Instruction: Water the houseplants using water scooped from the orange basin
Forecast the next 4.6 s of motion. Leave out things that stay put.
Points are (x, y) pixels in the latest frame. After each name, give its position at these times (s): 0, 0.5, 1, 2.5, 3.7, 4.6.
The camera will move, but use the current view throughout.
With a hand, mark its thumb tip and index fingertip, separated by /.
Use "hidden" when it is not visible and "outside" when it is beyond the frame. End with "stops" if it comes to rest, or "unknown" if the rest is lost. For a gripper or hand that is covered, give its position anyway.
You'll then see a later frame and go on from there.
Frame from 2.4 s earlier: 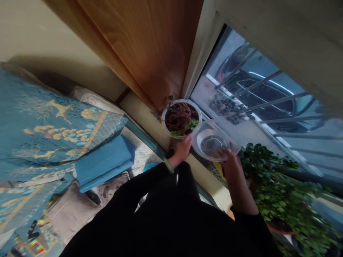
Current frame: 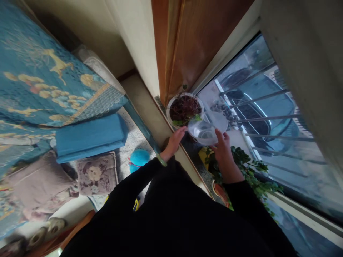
clear plastic tub: (207, 128) (193, 137) (167, 130) (166, 118) (170, 116) (177, 136)
right hand: (215, 128)/(219, 130) (203, 140)/(200, 141) (175, 135)/(170, 136) (173, 123)/(164, 125) (182, 115)/(169, 122) (187, 139)/(183, 137)

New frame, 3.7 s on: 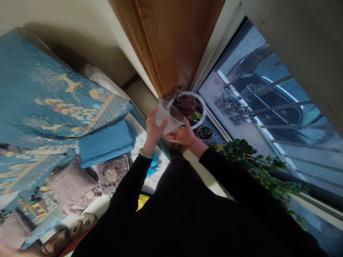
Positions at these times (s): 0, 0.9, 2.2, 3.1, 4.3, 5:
clear plastic tub: (169, 118) (179, 137) (210, 117) (209, 114) (213, 112) (216, 119)
left hand: (168, 117)/(159, 109) (155, 125)/(158, 124) (185, 123)/(188, 113) (188, 129)/(194, 120) (191, 140)/(195, 130) (189, 136)/(193, 127)
right hand: (182, 115)/(170, 124) (189, 140)/(186, 138) (204, 121)/(228, 114) (199, 119)/(226, 108) (198, 120)/(220, 100) (209, 125)/(236, 117)

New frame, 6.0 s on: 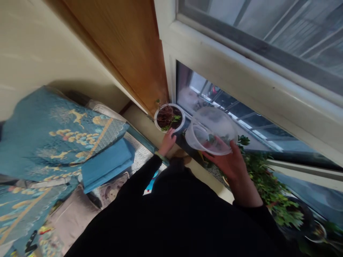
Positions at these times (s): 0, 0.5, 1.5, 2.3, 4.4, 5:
clear plastic tub: (211, 132) (263, 169) outside outside outside outside
left hand: (174, 136)/(176, 130) (182, 133)/(187, 132) outside/(335, 231) outside outside (269, 256)/(266, 252)
right hand: (229, 138)/(215, 138) (296, 193)/(261, 169) outside outside outside unknown

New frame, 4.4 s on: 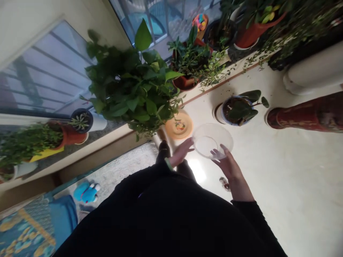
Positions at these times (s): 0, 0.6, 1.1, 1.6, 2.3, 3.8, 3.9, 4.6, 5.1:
clear plastic tub: (212, 141) (181, 129) (180, 131) (181, 130) (186, 131) (91, 123) (83, 126) (105, 132) (117, 126)
left hand: (195, 140)/(195, 137) (180, 131)/(178, 131) (179, 130)/(178, 130) (179, 132)/(178, 130) (180, 136)/(177, 132) (75, 147)/(91, 129) (66, 149)/(84, 134) (97, 140)/(103, 139) (112, 134)/(114, 134)

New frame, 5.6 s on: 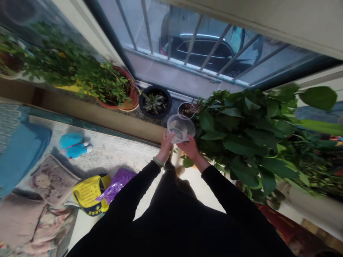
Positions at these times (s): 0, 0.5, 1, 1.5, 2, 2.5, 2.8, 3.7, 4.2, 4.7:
clear plastic tub: (181, 128) (182, 127) (182, 127) (182, 127) (182, 127) (182, 127) (182, 127) (181, 128) (176, 135) (178, 136)
left hand: (174, 131)/(169, 129) (175, 128)/(171, 127) (174, 128)/(170, 126) (173, 128)/(170, 126) (173, 128)/(170, 126) (172, 128)/(170, 126) (173, 129)/(171, 126) (168, 128)/(171, 128) (166, 136)/(165, 135) (168, 139)/(166, 138)
right hand: (185, 134)/(184, 135) (188, 131)/(185, 133) (190, 130)/(185, 132) (191, 128)/(186, 132) (193, 127)/(186, 131) (193, 127)/(186, 131) (193, 126)/(186, 131) (188, 131)/(186, 133) (181, 143)/(183, 140) (183, 144)/(185, 144)

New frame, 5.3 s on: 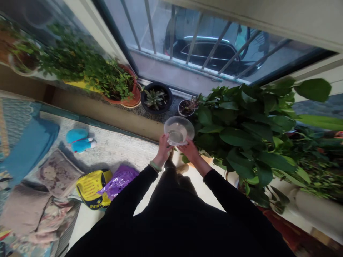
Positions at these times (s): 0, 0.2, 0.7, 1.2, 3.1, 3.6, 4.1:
clear plastic tub: (178, 131) (179, 130) (182, 124) (182, 125) (178, 142) (235, 185) (289, 234)
left hand: (167, 134)/(167, 135) (168, 132)/(168, 133) (173, 122)/(171, 126) unknown
right hand: (183, 138)/(184, 139) (183, 137)/(184, 137) (189, 129)/(186, 131) (190, 125)/(187, 129) (189, 155)/(190, 142) (257, 219)/(240, 176) outside/(284, 227)

